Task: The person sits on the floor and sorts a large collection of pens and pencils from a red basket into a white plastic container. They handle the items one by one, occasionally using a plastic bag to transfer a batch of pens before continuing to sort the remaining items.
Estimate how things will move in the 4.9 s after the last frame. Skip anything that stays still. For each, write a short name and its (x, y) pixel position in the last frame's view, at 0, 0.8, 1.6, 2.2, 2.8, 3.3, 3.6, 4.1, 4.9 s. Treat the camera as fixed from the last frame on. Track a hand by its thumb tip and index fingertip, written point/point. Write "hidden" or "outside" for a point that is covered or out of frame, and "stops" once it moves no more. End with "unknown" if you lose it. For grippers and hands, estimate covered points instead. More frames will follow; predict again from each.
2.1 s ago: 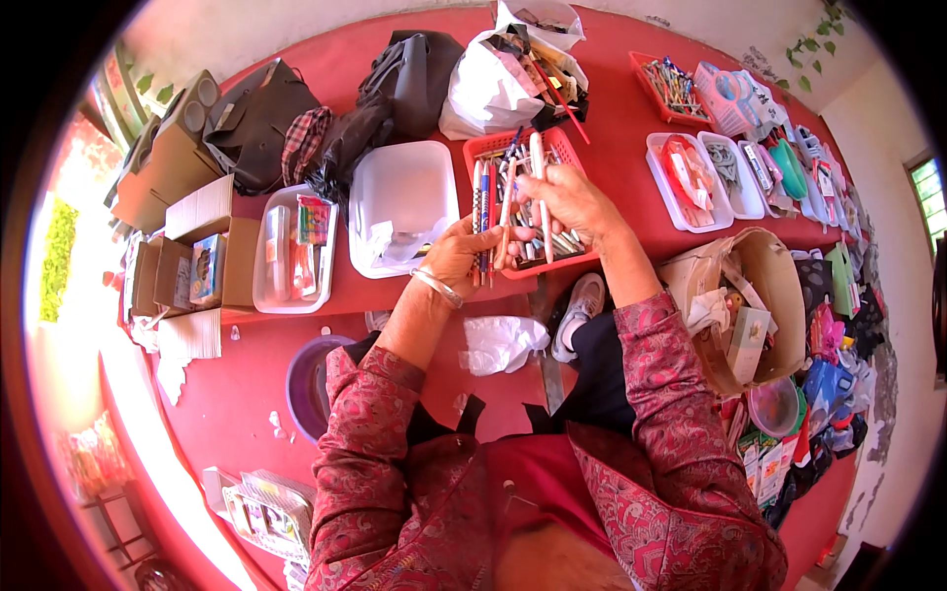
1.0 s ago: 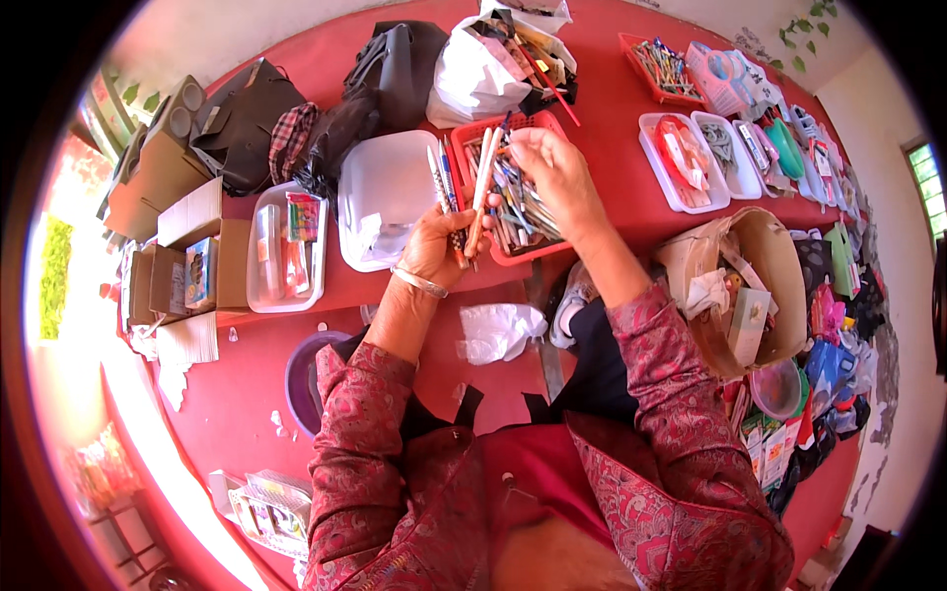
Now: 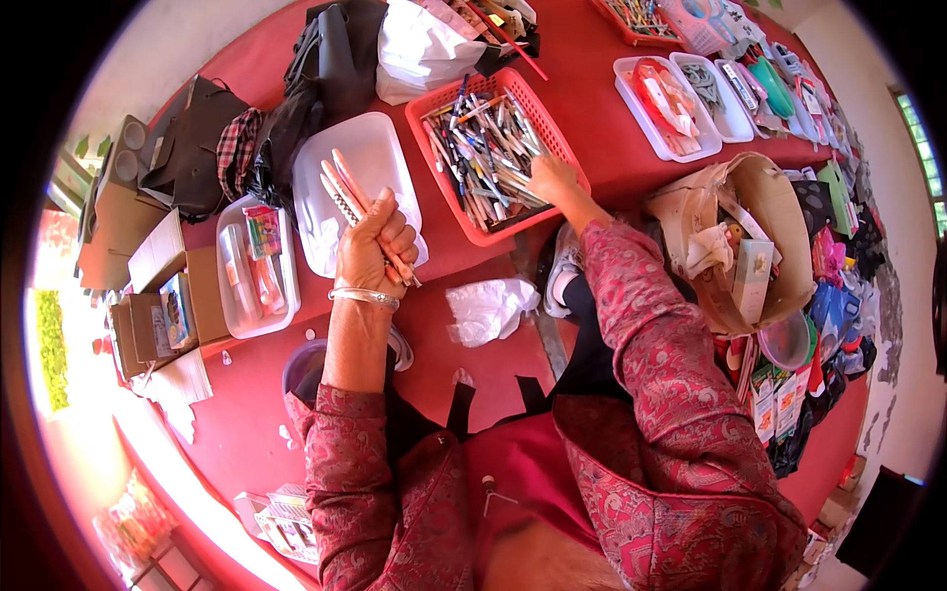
bundle of pencils and pens: (370, 219) (373, 221) (384, 220) (369, 195) (458, 200) (437, 225) (445, 233) (401, 228) (422, 226)
handful of cream and pale green pens: hidden (516, 129) (532, 124) (496, 126) (523, 212) (488, 155) (472, 162) (474, 164) (475, 172)
pink and grey pen: hidden hidden hidden hidden hidden hidden hidden (460, 184) (463, 224)
left hand: (383, 193)/(384, 212) (398, 197)/(397, 211) (409, 199)/(410, 205) (412, 183)/(413, 186) (443, 218)/(437, 201) (467, 227)/(467, 248) (470, 219)/(482, 224) (423, 198)/(424, 212) (443, 200)/(453, 213)
right hand: (534, 176)/(538, 170) (513, 150)/(527, 146) (514, 128)/(513, 124) (478, 137)/(474, 139) (477, 191)/(463, 203) (464, 164)/(471, 158) (447, 186)/(451, 177) (452, 164)/(453, 176) (440, 181)/(456, 183)

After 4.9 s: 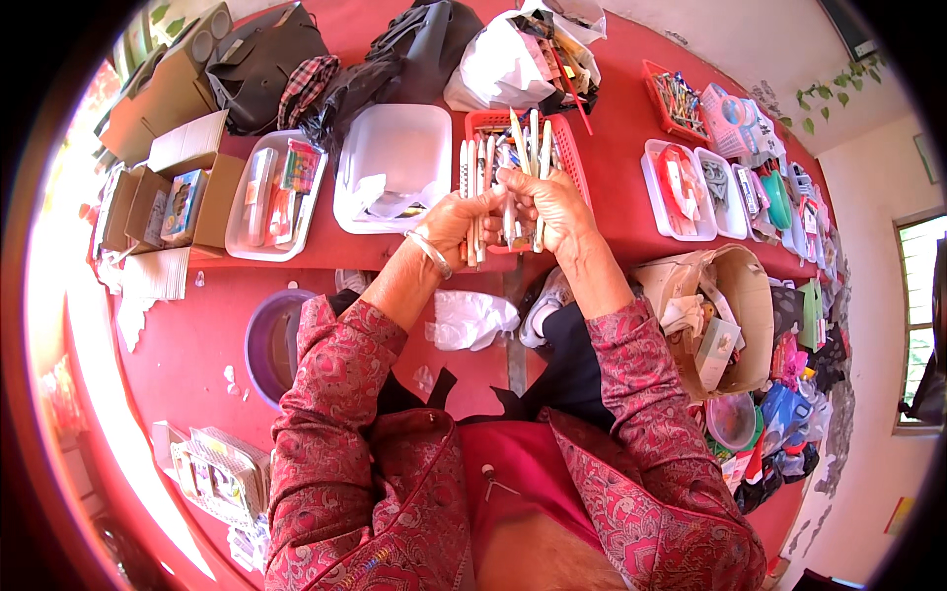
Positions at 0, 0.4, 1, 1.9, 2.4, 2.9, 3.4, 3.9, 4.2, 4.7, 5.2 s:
bundle of pencils and pens: (475, 201) (473, 187) (445, 180) (456, 189) (461, 194) (445, 198) (435, 204) (458, 164) (455, 166) (437, 168) (450, 171)
handful of cream and pale green pens: (534, 174) (553, 161) (563, 162) (542, 167) (538, 174) (500, 197) (477, 210) (506, 169) (504, 175) (490, 168) (512, 163)
pink and grey pen: (509, 211) (510, 177) (482, 150) hidden hidden hidden hidden hidden hidden hidden hidden
left hand: (500, 186)/(504, 200) (499, 191)/(501, 196) (470, 169)/(481, 156) (461, 168)/(477, 182) (478, 180)/(480, 188) (466, 190)/(477, 207) (456, 200)/(465, 218) (474, 158)/(485, 175) (475, 165)/(474, 169) (471, 175)/(471, 173) (471, 162)/(481, 165)
right hand: (506, 171)/(516, 177) (534, 151)/(533, 160) (532, 157)/(529, 156) (516, 167)/(513, 183) (520, 152)/(507, 173) (482, 186)/(478, 207) (464, 215)/(462, 219) (494, 188)/(500, 180) (486, 182)/(487, 181) (470, 185)/(469, 181) (473, 190)/(470, 183)

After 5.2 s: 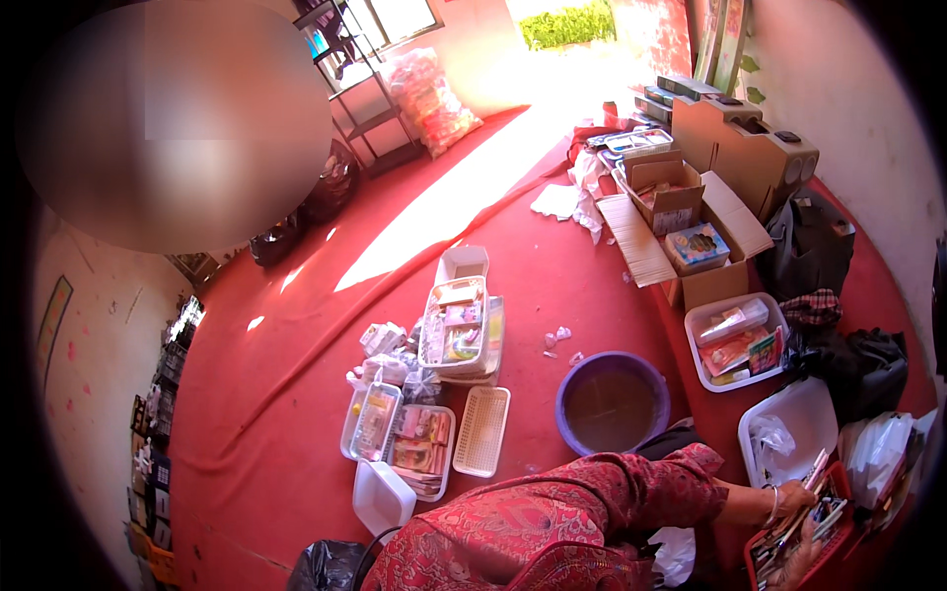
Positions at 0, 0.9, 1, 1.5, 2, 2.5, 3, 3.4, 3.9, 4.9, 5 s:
bundle of pencils and pens: (802, 488) (796, 497) (802, 507) (796, 531) (791, 523) (793, 526) (792, 538) (785, 543) (794, 535) (776, 551) (775, 547)
handful of cream and pale green pens: (818, 529) (818, 539) (822, 543) (810, 542) (816, 565) (817, 573) (791, 557) (813, 554) (824, 553) (820, 549) (821, 546)
left hand: (812, 500)/(810, 506) (814, 508)/(808, 519) (815, 515)/(811, 523) (816, 528)/(804, 548) (803, 525)/(801, 533) (806, 529)/(802, 537) (789, 555)/(789, 556) (778, 563)/(777, 564) (786, 555)/(785, 558) (794, 553)/(782, 565) (785, 557)/(776, 562)
right hand: (795, 515)/(797, 508) (818, 532)/(809, 540) (821, 535)/(810, 545) (796, 542)/(786, 553) (834, 542)/(814, 547) (844, 553)/(829, 541) (806, 530)/(798, 526) (818, 537)/(810, 539) (835, 544)/(827, 544) (816, 531)/(806, 542) (809, 530)/(804, 544)

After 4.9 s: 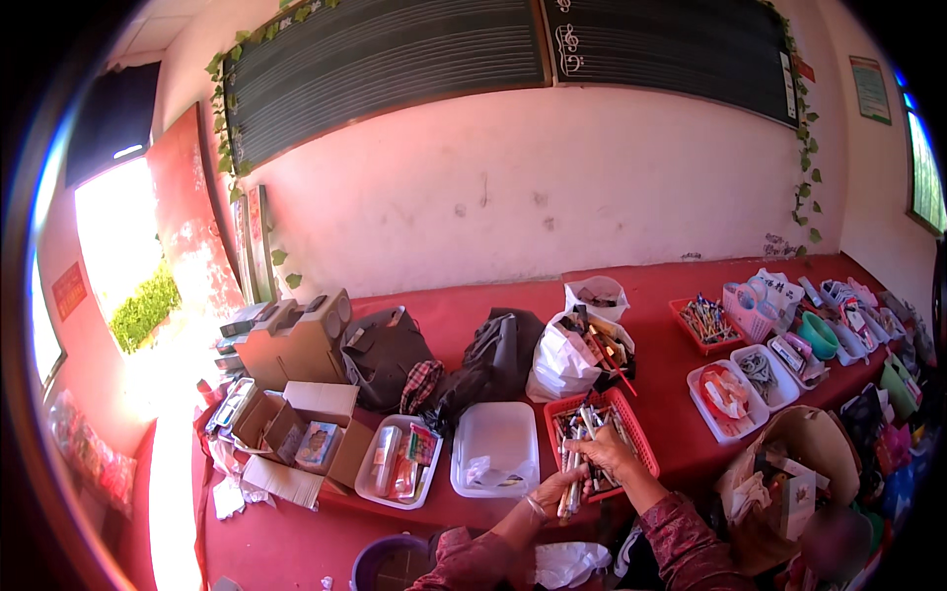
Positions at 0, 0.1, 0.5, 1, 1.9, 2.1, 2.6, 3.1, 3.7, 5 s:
bundle of pencils and pens: (571, 480) (568, 481) (557, 468) (551, 466) (542, 466) (546, 463) (558, 472) (558, 474) (546, 468) (566, 469)
pale green pen: hidden hidden (613, 425) (609, 424) (596, 430) (620, 434) (565, 469) (565, 471) hidden hidden
left hand: (580, 463)/(589, 473) (581, 471)/(585, 478) (568, 461)/(577, 466) (565, 460)/(568, 462) (553, 454)/(556, 458) (558, 454)/(565, 456) (571, 466)/(575, 465) (564, 458)/(572, 460) (555, 455)/(563, 457) (578, 466)/(578, 463)
right hand: (567, 444)/(578, 450) (563, 450)/(580, 452) (603, 404)/(593, 429) (616, 394)/(600, 431) (611, 404)/(604, 420) (628, 393)/(623, 414) (567, 430)/(577, 432) (595, 404)/(578, 420) (552, 482)/(554, 482) (563, 447)/(556, 464)

